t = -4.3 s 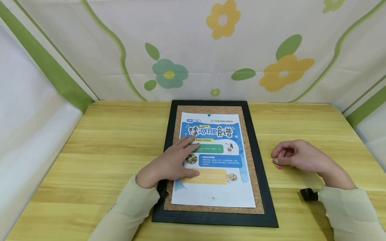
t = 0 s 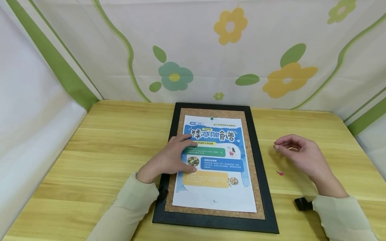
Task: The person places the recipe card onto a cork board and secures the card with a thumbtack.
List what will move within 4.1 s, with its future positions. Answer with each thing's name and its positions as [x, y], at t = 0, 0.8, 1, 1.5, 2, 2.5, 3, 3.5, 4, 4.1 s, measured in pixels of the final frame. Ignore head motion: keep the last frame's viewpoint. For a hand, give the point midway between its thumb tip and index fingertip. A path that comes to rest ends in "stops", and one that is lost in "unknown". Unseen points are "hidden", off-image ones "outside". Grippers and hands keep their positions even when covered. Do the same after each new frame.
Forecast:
white thumbtack: [275, 145] [274, 145] [273, 145] [271, 146] [263, 147] [251, 146] [246, 147] [243, 147] stops
right hand: [277, 146] [275, 146] [275, 146] [272, 146] [264, 147] [253, 146] [247, 146] [245, 147] stops

